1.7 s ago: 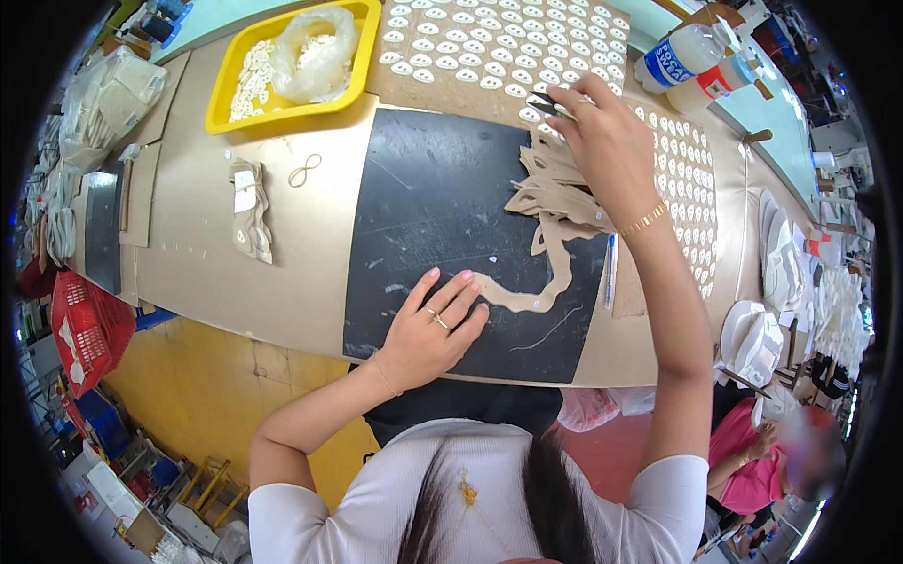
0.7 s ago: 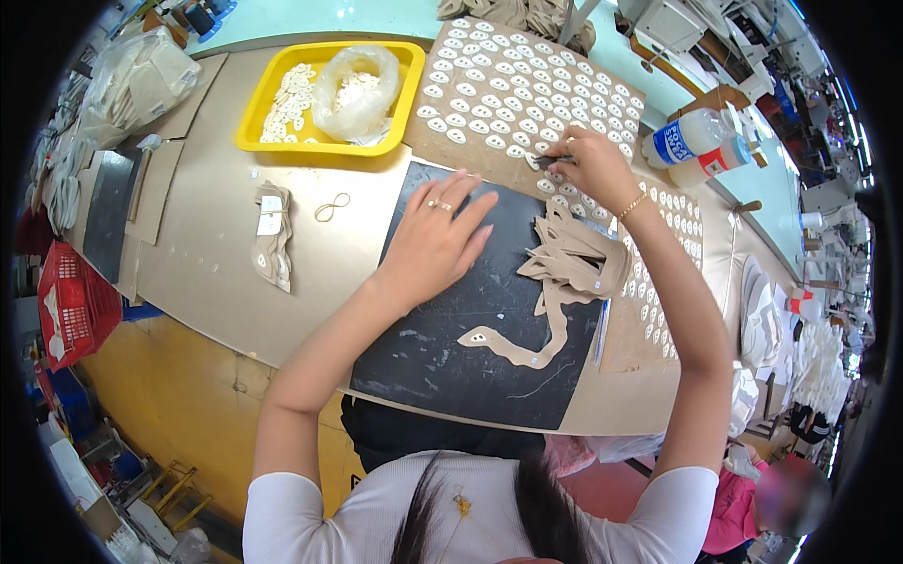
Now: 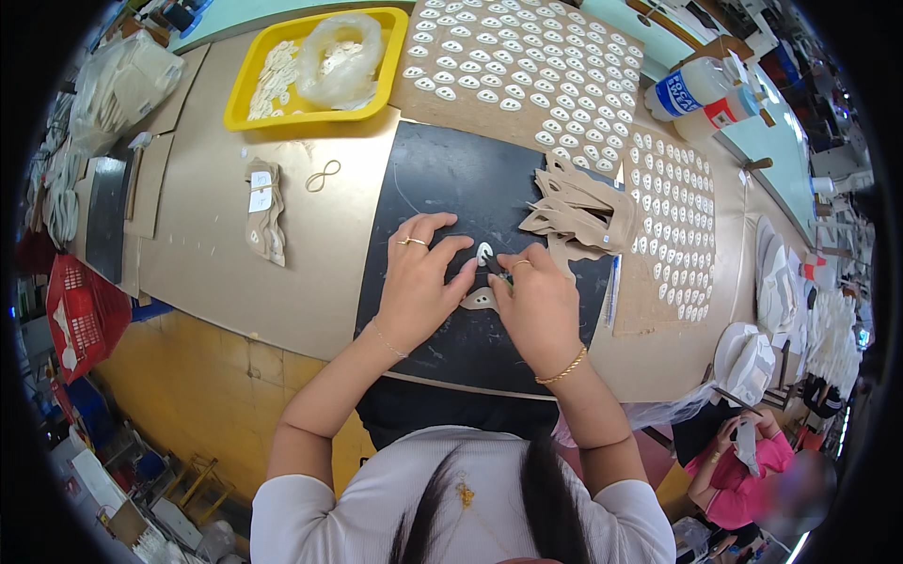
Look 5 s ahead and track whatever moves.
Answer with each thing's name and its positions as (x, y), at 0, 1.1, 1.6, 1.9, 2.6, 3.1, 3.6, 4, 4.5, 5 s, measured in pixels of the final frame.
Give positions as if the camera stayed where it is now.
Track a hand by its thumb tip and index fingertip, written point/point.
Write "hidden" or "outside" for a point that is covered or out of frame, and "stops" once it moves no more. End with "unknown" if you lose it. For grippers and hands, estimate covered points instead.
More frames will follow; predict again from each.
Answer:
small thread snips: (498, 269) (573, 276) (545, 254) (522, 236) (497, 230) stops
beige wavy U-shaped fabric strip: (562, 259) (548, 315) (530, 300) (562, 298) (557, 290) stops
left hand: (468, 266)/(462, 245) (464, 257)/(469, 231) (438, 298)/(452, 276) (440, 305)/(456, 283) (446, 311)/(465, 272) (450, 309)/(469, 269) (456, 297)/(468, 268) (460, 297)/(467, 267) (457, 305)/(469, 273) (458, 304)/(470, 274)
right hand: (492, 282)/(501, 263) (545, 265)/(561, 251) (504, 257)/(509, 255) (500, 258)/(505, 258) (495, 248)/(495, 250) (493, 248)/(498, 248) (497, 256)/(505, 244) (504, 247)/(506, 246) stops

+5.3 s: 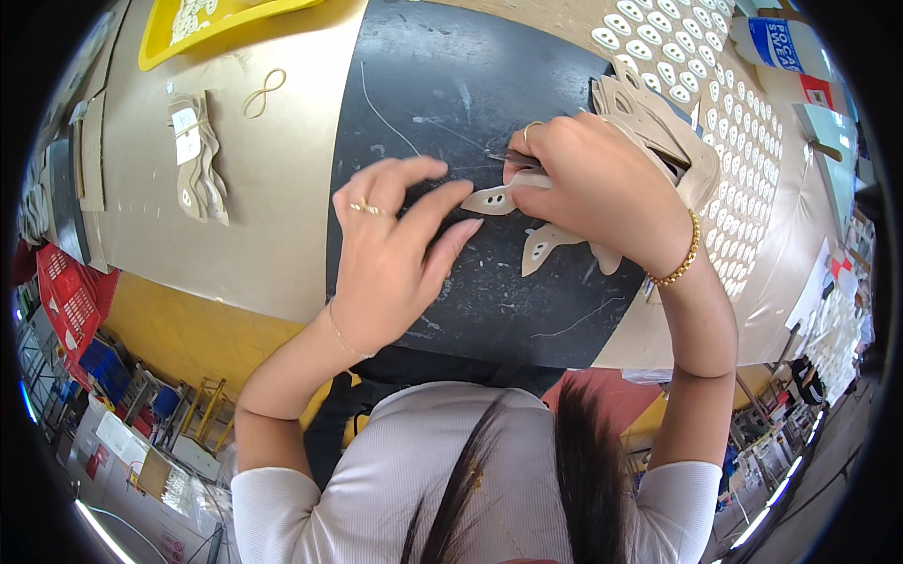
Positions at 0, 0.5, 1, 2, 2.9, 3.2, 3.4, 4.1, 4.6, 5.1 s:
beige wavy U-shaped fabric strip: (604, 258) (603, 256) (603, 252) (602, 163) (602, 163) (600, 162) (603, 161) (599, 161) (600, 157) (595, 145)
left hand: (463, 234)/(463, 195) (474, 211)/(474, 190) (471, 244)/(482, 213) (480, 260)/(481, 241) (479, 262)/(480, 252) (476, 254)/(473, 251) (480, 255)/(480, 249) (470, 253)/(481, 243) (472, 257)/(481, 245) (471, 250)/(470, 250)
right hand: (523, 176)/(527, 169) (523, 178)/(526, 172) (524, 177)/(533, 166) (534, 267)/(526, 259) (536, 270)/(535, 259) (535, 268)/(533, 254) (539, 266)/(538, 254) (541, 268)/(538, 253) (542, 244)/(517, 194) (545, 229)/(515, 184)

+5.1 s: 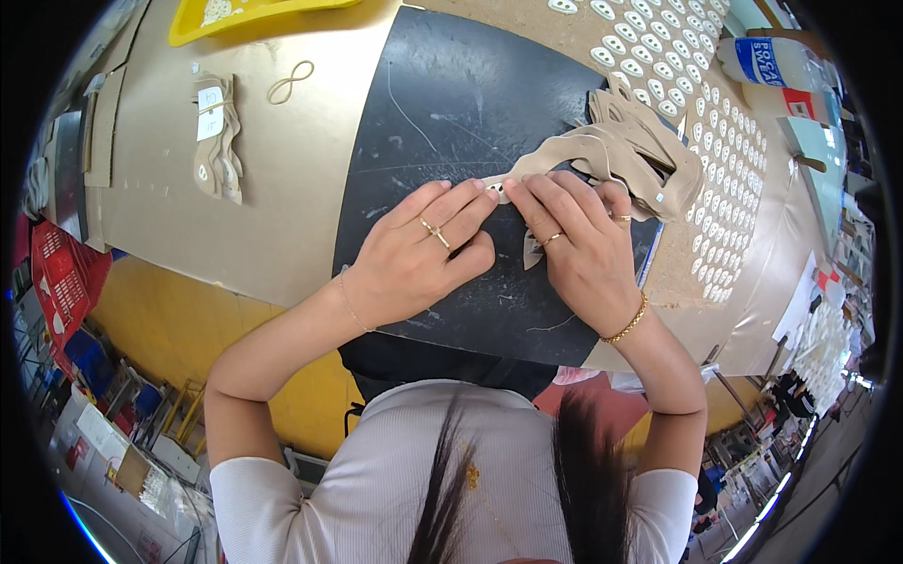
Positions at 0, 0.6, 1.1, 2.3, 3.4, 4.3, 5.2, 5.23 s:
beige wavy U-shaped fabric strip: (590, 151) (590, 149) (593, 148) (586, 146) (505, 246) (589, 159) (554, 226) (550, 225)
left hand: (473, 244)/(473, 243) (483, 231)/(491, 224) (471, 242)/(486, 228) (477, 234)/(496, 228) (459, 285)/(450, 278) (455, 170)/(468, 147) (476, 273)/(495, 244) (475, 273)/(494, 245)
right hand: (542, 228)/(516, 183) (541, 230)/(517, 185) (545, 228)/(515, 191) (545, 225)/(516, 187) (595, 254)/(595, 241) (595, 192)/(609, 184) (575, 214)/(597, 188) (570, 216)/(592, 191)

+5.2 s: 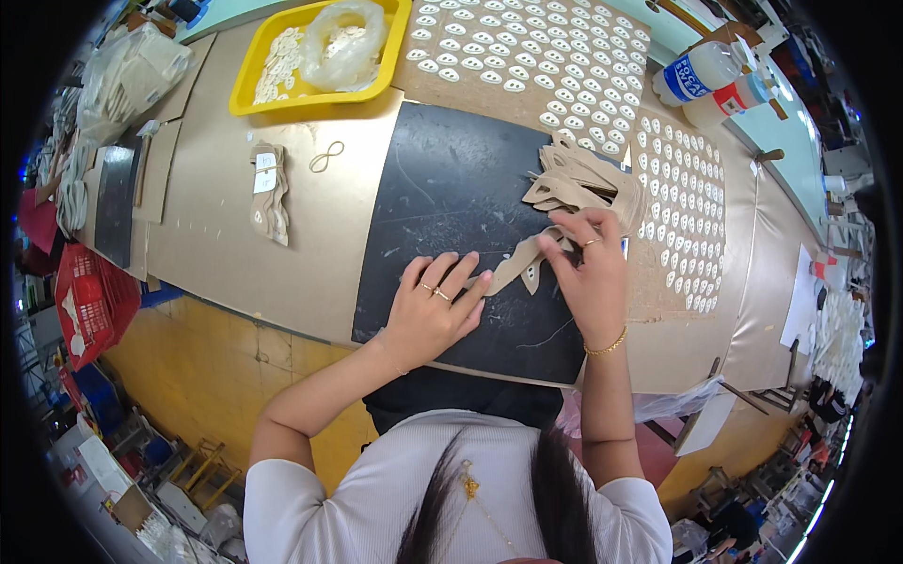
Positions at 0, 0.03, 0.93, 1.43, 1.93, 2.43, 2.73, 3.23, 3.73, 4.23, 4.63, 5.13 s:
small thread snips: hidden hidden hidden (684, 342) (669, 279) (666, 272) (675, 280) (537, 289) (510, 290) (584, 196) (569, 252) (537, 272)
beige wavy U-shaped fabric strip: (528, 252) (525, 252) (608, 352) (653, 352) stops
beige wavy U-shaped fabric strip: hidden hidden hidden hidden hidden hidden hidden (609, 181) (609, 181) (579, 168) (584, 195) (572, 215)
small white two-hole piece: hidden hidden (690, 298) (690, 298) (675, 284) (660, 272) (661, 272) (519, 271) (502, 267) (499, 268) stops
left hand: (473, 303)/(484, 275) (472, 303)/(484, 276) (443, 279)/(459, 246) (459, 281)/(478, 250) (593, 335)/(616, 318) (594, 335)/(617, 318) (594, 334)/(621, 317) (514, 348)/(528, 329) (478, 293)/(497, 267) (495, 275)/(493, 254) (461, 280)/(459, 252) (460, 299)/(471, 278)
right hand: (543, 240)/(557, 217) (539, 243)/(554, 220) (634, 353)/(634, 347) (669, 332)/(679, 330) (676, 289)/(674, 279) (671, 280)/(669, 272) (666, 289)/(666, 276) (531, 294)/(536, 277) (510, 300)/(523, 285) (568, 194)/(584, 177) (552, 248)/(553, 229) (509, 272)/(519, 266)

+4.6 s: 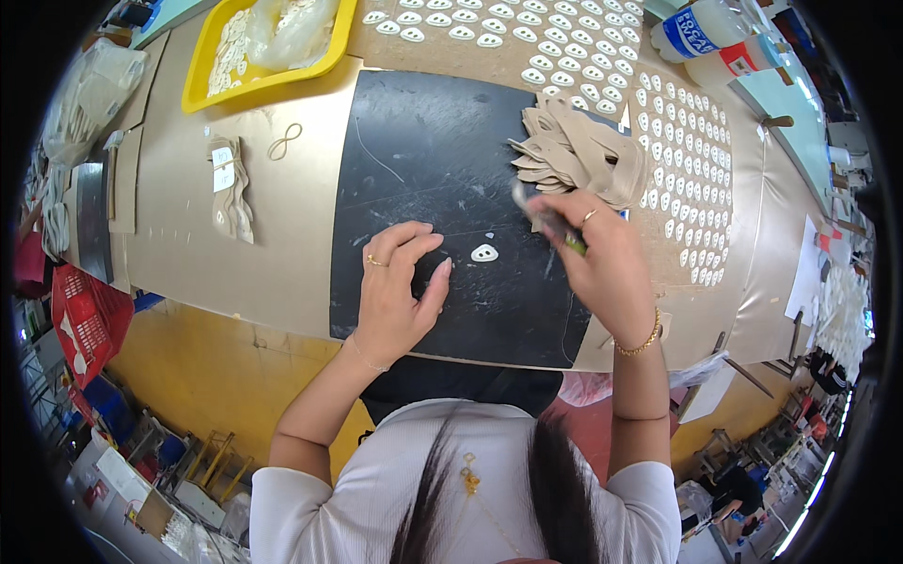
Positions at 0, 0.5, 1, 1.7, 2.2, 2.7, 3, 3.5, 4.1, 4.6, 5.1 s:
small thread snips: (563, 233) (527, 253) (532, 257) (527, 259) (525, 256) (527, 254) (528, 252) (524, 247) (517, 244) stops
beige wavy U-shaped fabric strip: (578, 166) (565, 188) (568, 194) (567, 197) (567, 197) (572, 198) (573, 197) (570, 194) stops
left hand: (444, 267)/(437, 238) (445, 286)/(454, 264) (445, 295)/(469, 267) (445, 296)/(473, 265) (447, 293)/(478, 263) (450, 283)/(479, 265) (449, 284)/(479, 267) (458, 294)/(486, 263) (472, 323)/(493, 299) (476, 314)/(493, 288) (480, 303)/(494, 283)
right hand: (544, 228)/(544, 206) (496, 255)/(508, 247) (505, 259)/(515, 249) (506, 256)/(515, 252) (500, 257)/(517, 249) (504, 255)/(522, 247) (505, 256)/(521, 248) (500, 251)/(519, 241) stops

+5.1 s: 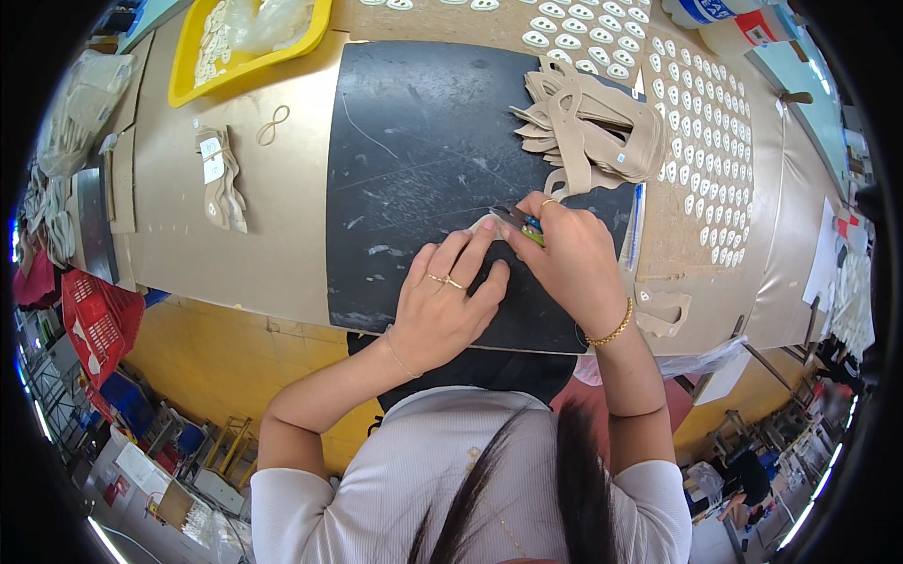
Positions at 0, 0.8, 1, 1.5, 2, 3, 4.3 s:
small thread snips: (523, 224) (517, 251) (515, 258) (510, 275) (510, 275) (567, 44) (576, 19)
beige wavy U-shaped fabric strip: (576, 169) (566, 216) (567, 221) (566, 225) (566, 226) (555, 242) (555, 242)
left hand: (487, 285)/(500, 263) (464, 265)/(478, 229) (460, 265)/(477, 234) (452, 262)/(474, 234) (448, 270)/(475, 236) (490, 113)/(495, 70) (530, 79)/(512, 42)
right hand: (504, 230)/(521, 213) (531, 267)/(504, 232) (530, 267)/(505, 228) (531, 271)/(505, 228) (536, 275)/(510, 235) (585, 62)/(583, 47) (569, 35)/(566, 22)

